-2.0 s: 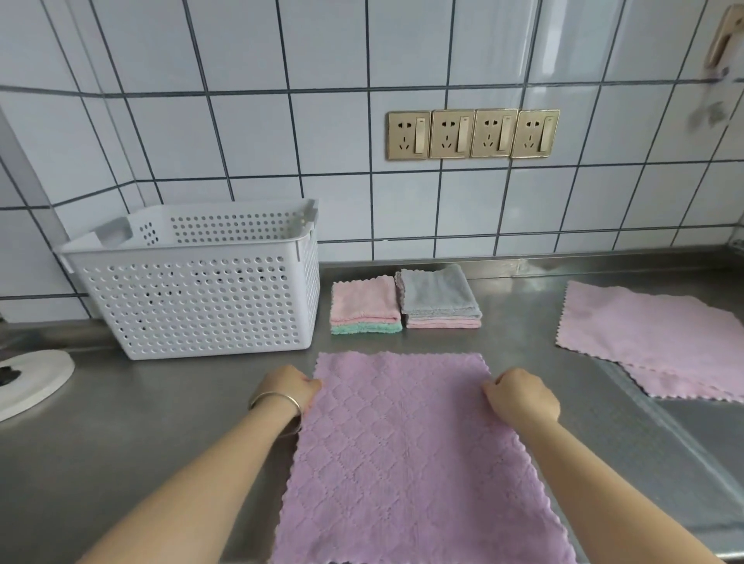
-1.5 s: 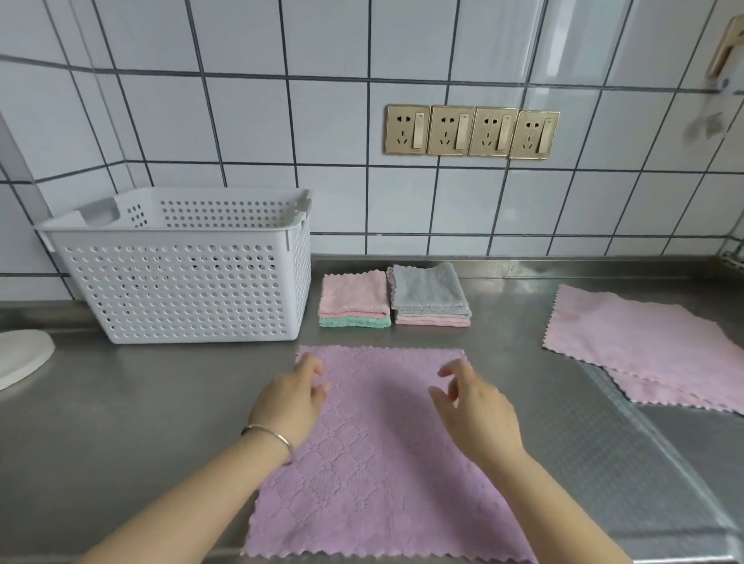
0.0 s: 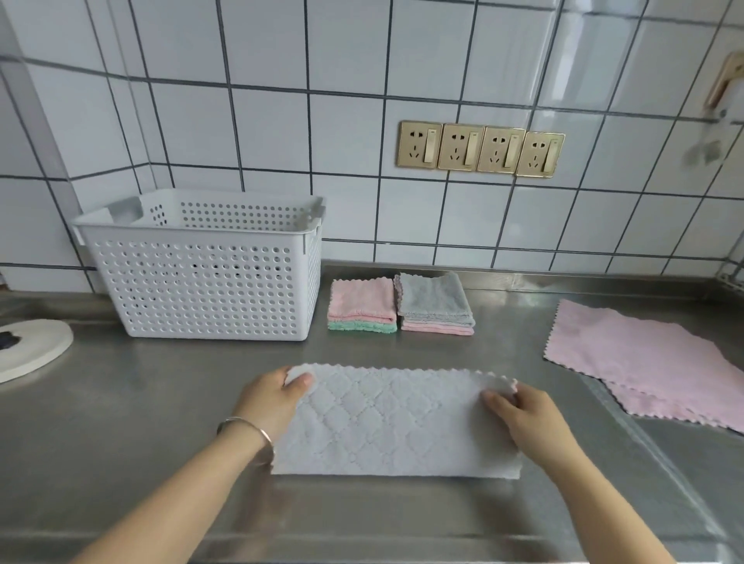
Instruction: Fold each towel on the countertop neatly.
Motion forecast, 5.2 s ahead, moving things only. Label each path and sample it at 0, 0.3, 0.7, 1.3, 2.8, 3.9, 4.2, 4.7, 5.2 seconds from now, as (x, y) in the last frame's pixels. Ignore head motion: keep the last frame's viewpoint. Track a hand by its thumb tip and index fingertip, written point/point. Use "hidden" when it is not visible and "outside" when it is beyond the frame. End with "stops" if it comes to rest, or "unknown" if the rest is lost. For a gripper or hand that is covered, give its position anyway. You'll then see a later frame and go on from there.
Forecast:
purple and gray towel: (398, 422) (394, 414) (394, 418) (394, 417) (343, 409) (359, 379) (374, 287) (356, 297) (362, 294)
left hand: (310, 373)/(313, 374) (313, 365)/(298, 356) (326, 371)/(302, 356) (404, 410)/(412, 387) (319, 386)/(282, 353) (325, 374)/(308, 369) (335, 286)/(352, 280) (349, 295)/(334, 284) (369, 294)/(360, 269)
right hand: (485, 395)/(502, 418) (461, 380)/(464, 389) (471, 381)/(487, 368) (478, 433)/(490, 407) (366, 431)/(357, 385) (391, 390)/(401, 355) (400, 294)/(413, 275) (387, 298)/(388, 292) (413, 306)/(416, 293)

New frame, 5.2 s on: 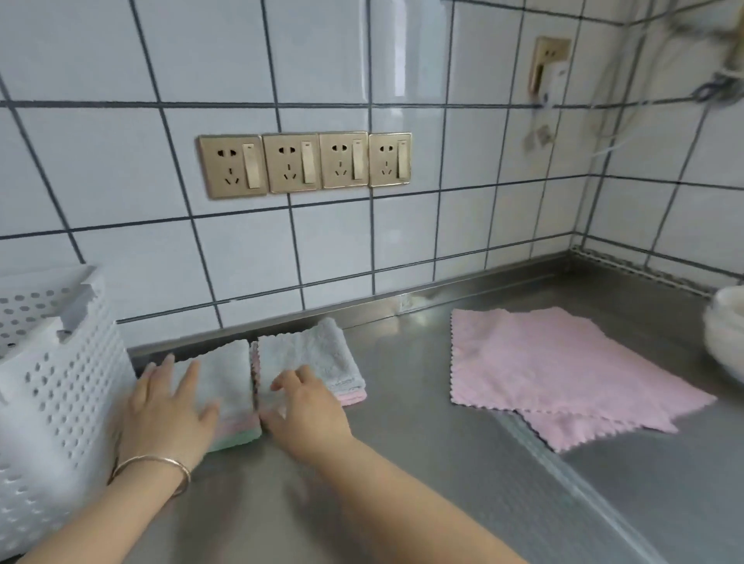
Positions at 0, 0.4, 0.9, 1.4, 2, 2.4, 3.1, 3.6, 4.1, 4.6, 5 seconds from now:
pink and green towel: (546, 364) (547, 363) (548, 365) (518, 313) (331, 360) (214, 512) outside outside outside outside outside
left hand: (211, 397)/(191, 360) (426, 415)/(428, 383) (496, 378)/(505, 371) (459, 281)/(469, 275) (184, 261)/(184, 259) outside outside outside outside outside outside
right hand: (275, 402)/(279, 377) (514, 402)/(508, 384) (516, 406)/(538, 401) (626, 311)/(607, 298) (431, 241)/(409, 233) (397, 520)/(400, 560) outside outside (381, 539)/(383, 526) (396, 550)/(401, 499) outside

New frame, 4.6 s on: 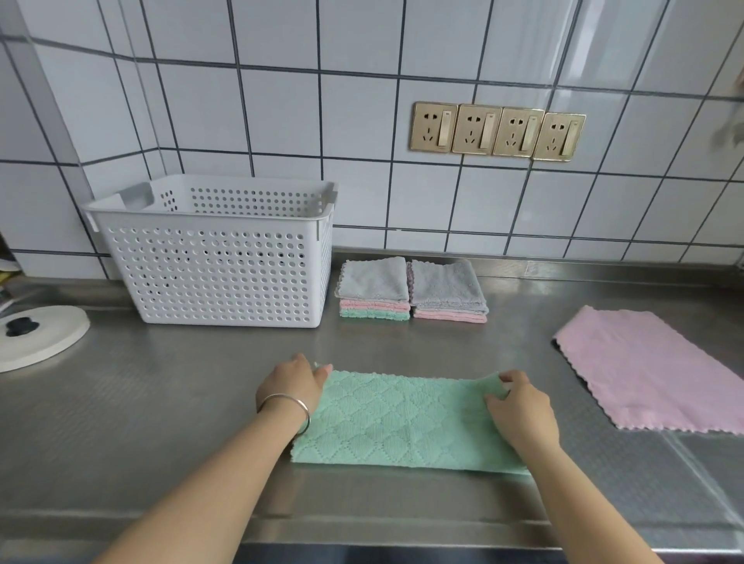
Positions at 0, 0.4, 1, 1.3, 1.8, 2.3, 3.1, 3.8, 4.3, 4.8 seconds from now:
pink and green towel: (407, 421) (415, 415) (413, 420) (411, 419) (403, 419) (358, 402) (354, 419) (357, 420) (368, 411) (431, 255)
left hand: (326, 361)/(303, 366) (424, 426)/(422, 381) (426, 451)/(404, 384) (427, 450)/(404, 383) (434, 393)/(418, 366) (348, 356)/(349, 369) (348, 400)/(331, 360) (323, 415)/(289, 404) (328, 402)/(310, 399) (398, 251)/(401, 252)
right hand: (496, 395)/(504, 374) (427, 444)/(418, 436) (490, 435)/(509, 395) (511, 423)/(537, 413) (478, 419)/(488, 363) (388, 458)/(366, 407) (372, 433)/(375, 390) (412, 417)/(422, 381) (406, 416)/(411, 375) (465, 261)/(472, 242)

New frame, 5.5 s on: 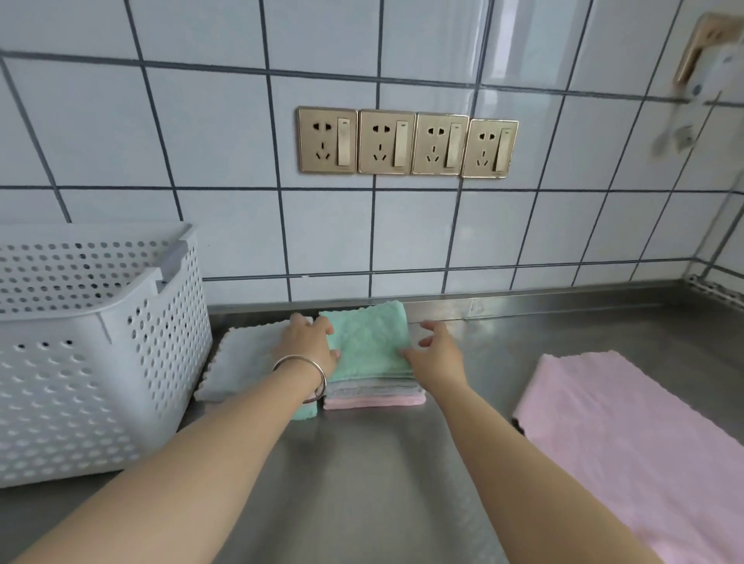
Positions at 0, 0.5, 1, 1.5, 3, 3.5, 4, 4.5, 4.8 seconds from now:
pink and green towel: (637, 448) (661, 466) outside outside outside outside outside outside outside
left hand: (335, 346)/(331, 330) (397, 443)/(400, 424) outside outside outside unknown
right hand: (406, 345)/(422, 322) (602, 499)/(593, 495) outside outside outside outside outside (382, 562)/(402, 527) outside

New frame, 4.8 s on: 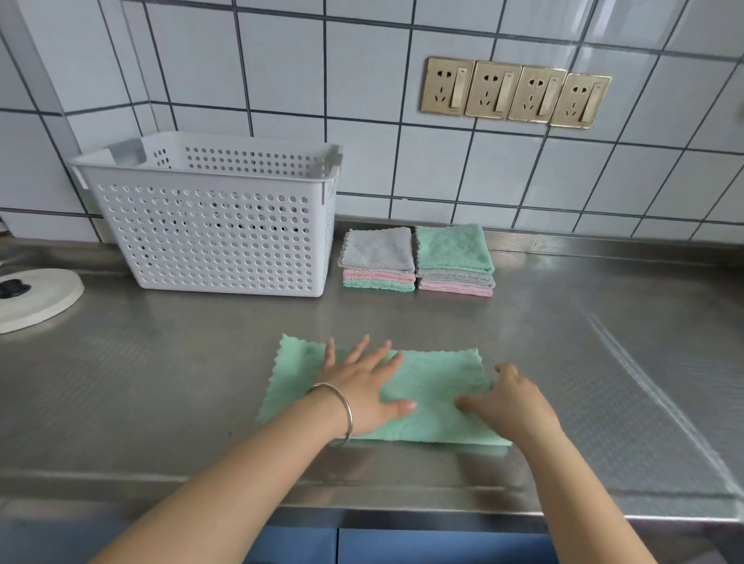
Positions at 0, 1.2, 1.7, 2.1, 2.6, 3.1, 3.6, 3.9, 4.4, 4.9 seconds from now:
pink and green towel: (386, 393) (318, 379) (326, 385) (323, 387) (328, 385) (328, 381) (349, 356) (405, 217) (382, 238) (379, 252)
left hand: (413, 398)/(401, 347) (293, 343)/(293, 332) (321, 373)/(307, 335) (329, 395)/(312, 348) (326, 434)/(312, 387) (304, 385)/(306, 359) (310, 356)/(302, 352) (369, 213)/(371, 193) (359, 235)/(359, 228) (364, 248)/(335, 256)
right hand: (461, 398)/(496, 376) (368, 408)/(340, 348) (345, 405)/(340, 354) (337, 402)/(339, 348) (337, 384)/(339, 376) (337, 424)/(341, 379) (378, 359)/(379, 365) (430, 226)/(440, 230) (403, 234)/(408, 241) (400, 250)/(415, 259)

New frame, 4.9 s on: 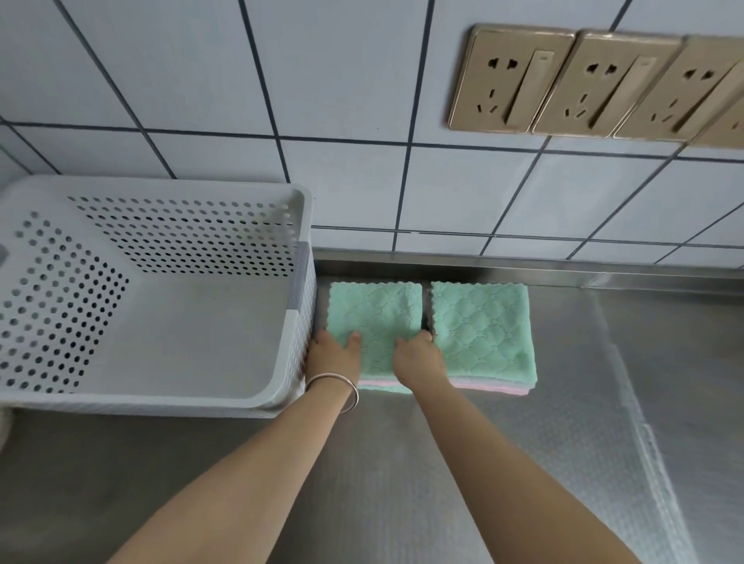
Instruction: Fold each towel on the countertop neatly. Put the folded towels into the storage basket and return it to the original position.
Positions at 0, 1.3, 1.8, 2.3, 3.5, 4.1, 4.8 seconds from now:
pink and green towel: (374, 329) (204, 232) (219, 311) (207, 316) (201, 323) (150, 306) (150, 306)
stack of folded pink and green towels: (379, 383) (160, 313) (190, 359) (194, 367) (209, 372) (154, 334) (154, 334)
left hand: (354, 331)/(318, 327) (49, 204)/(64, 237) (119, 275)/(125, 283) (116, 297)/(117, 278) (129, 355)/(142, 273) (323, 254)/(365, 206) (450, 321)/(426, 329)
right hand: (401, 338)/(423, 334) (129, 241)/(134, 248) (183, 306)/(200, 309) (163, 303)/(184, 312) (172, 317)/(174, 273) (336, 221)/(346, 195) (506, 310)/(515, 331)

